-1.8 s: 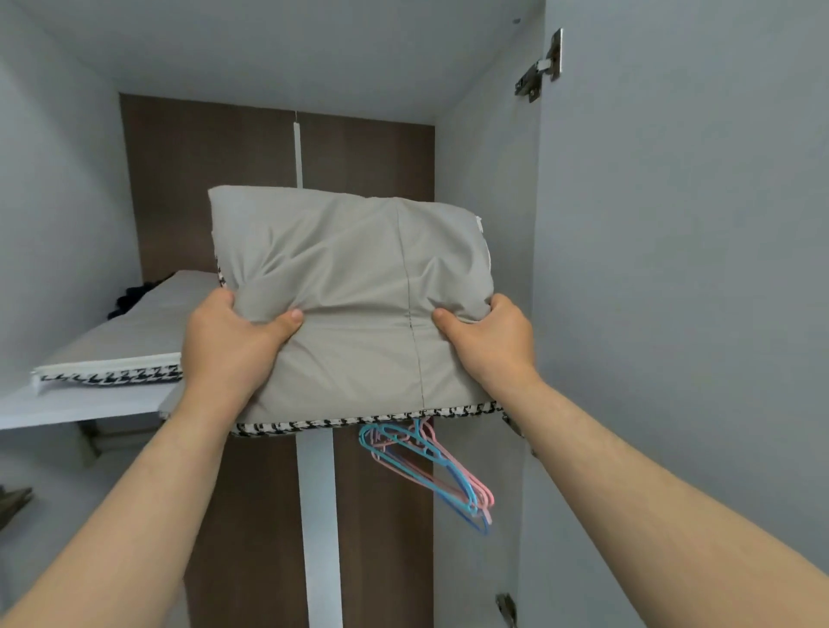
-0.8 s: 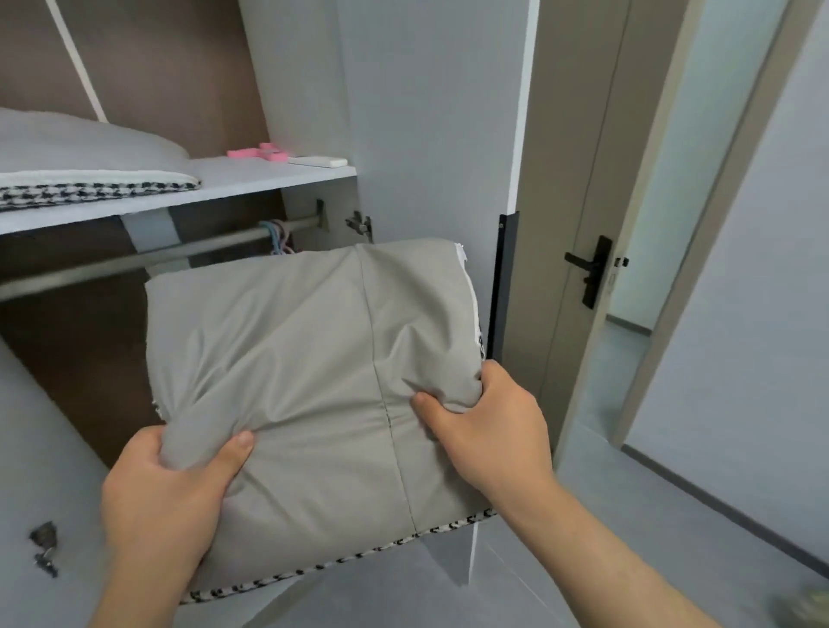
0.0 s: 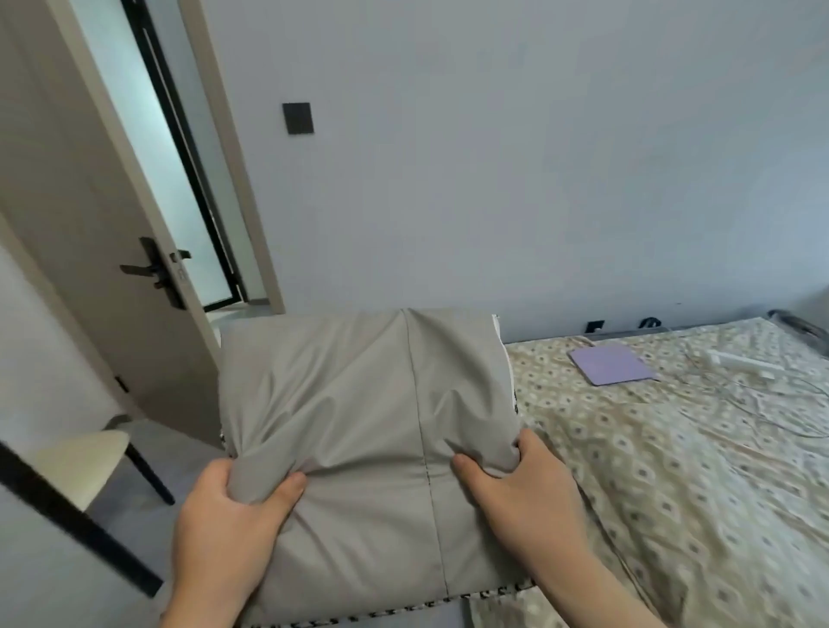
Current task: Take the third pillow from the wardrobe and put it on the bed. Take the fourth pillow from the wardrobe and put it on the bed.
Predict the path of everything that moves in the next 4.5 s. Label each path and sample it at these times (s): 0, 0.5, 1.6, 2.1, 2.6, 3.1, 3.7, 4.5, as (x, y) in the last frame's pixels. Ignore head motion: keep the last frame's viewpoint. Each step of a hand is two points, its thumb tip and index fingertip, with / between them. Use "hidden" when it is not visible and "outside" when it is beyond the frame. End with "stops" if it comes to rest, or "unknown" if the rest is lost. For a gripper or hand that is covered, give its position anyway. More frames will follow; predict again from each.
grey pillow with houndstooth edge: (373, 460) (788, 496) outside outside outside outside hidden hidden
left hand: (303, 472)/(258, 480) (662, 451)/(627, 428) outside outside outside outside (411, 272)/(378, 226) unknown
right hand: (456, 458)/(492, 456) outside outside outside outside outside (601, 288)/(609, 228) outside

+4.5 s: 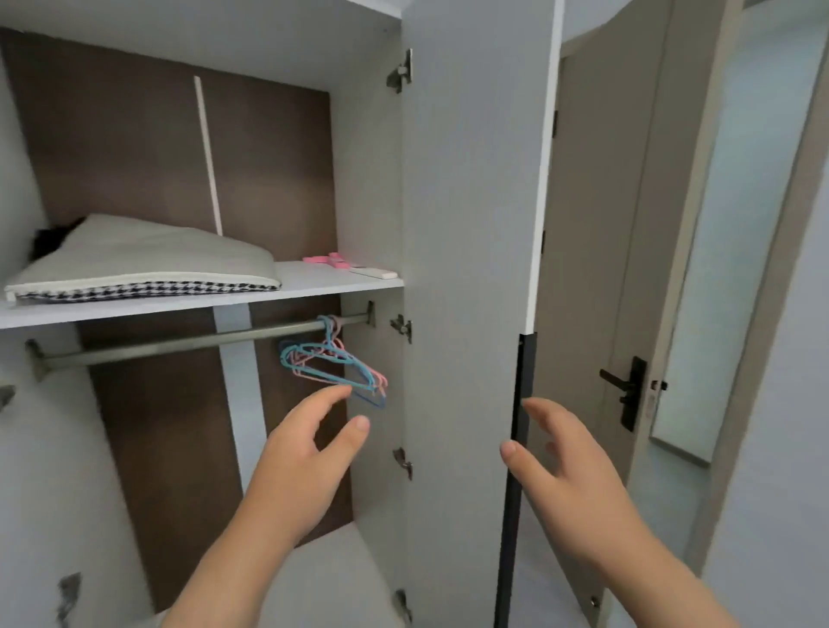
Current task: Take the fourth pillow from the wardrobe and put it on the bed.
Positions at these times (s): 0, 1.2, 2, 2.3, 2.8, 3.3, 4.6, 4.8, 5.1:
grey pillow with white zipper: (149, 256) (149, 256) (171, 272) (174, 266) (184, 244) (252, 316) outside outside hidden
left hand: (362, 416)/(361, 388) (142, 286)/(131, 268) (101, 239)/(64, 247) (99, 229)/(64, 237) (83, 193)/(49, 205) (142, 277)/(118, 306) (417, 617)/outside outside unknown
right hand: (506, 441)/(517, 389) (251, 279)/(256, 272) (213, 241)/(239, 257) (219, 236)/(251, 238) (227, 199)/(261, 201) (309, 261)/(338, 264) outside unknown

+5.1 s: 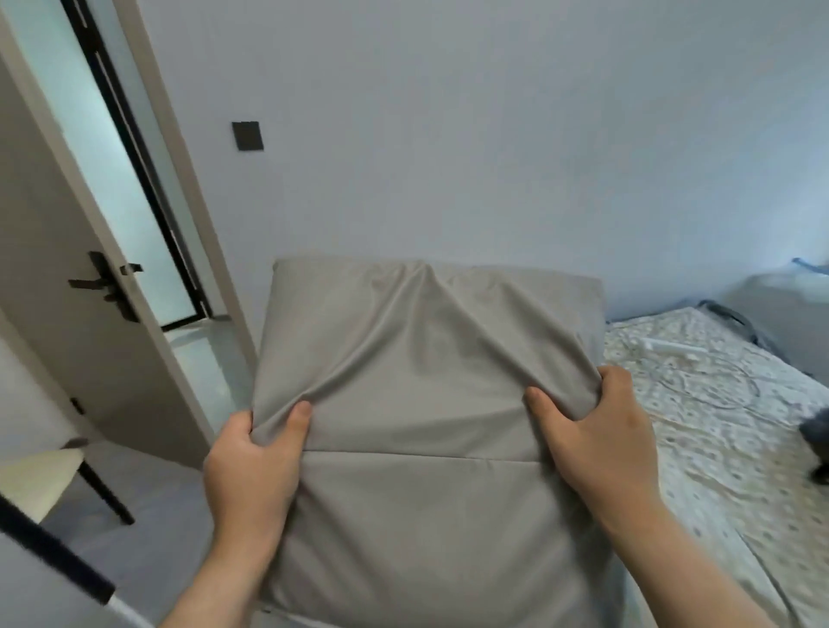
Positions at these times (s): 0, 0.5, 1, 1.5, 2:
grey pillow with white zipper: (427, 447) (695, 459) outside outside outside
left hand: (303, 405)/(279, 439) (592, 369)/(556, 382) (817, 557)/(758, 539) outside outside
right hand: (531, 392)/(583, 382) outside outside outside outside

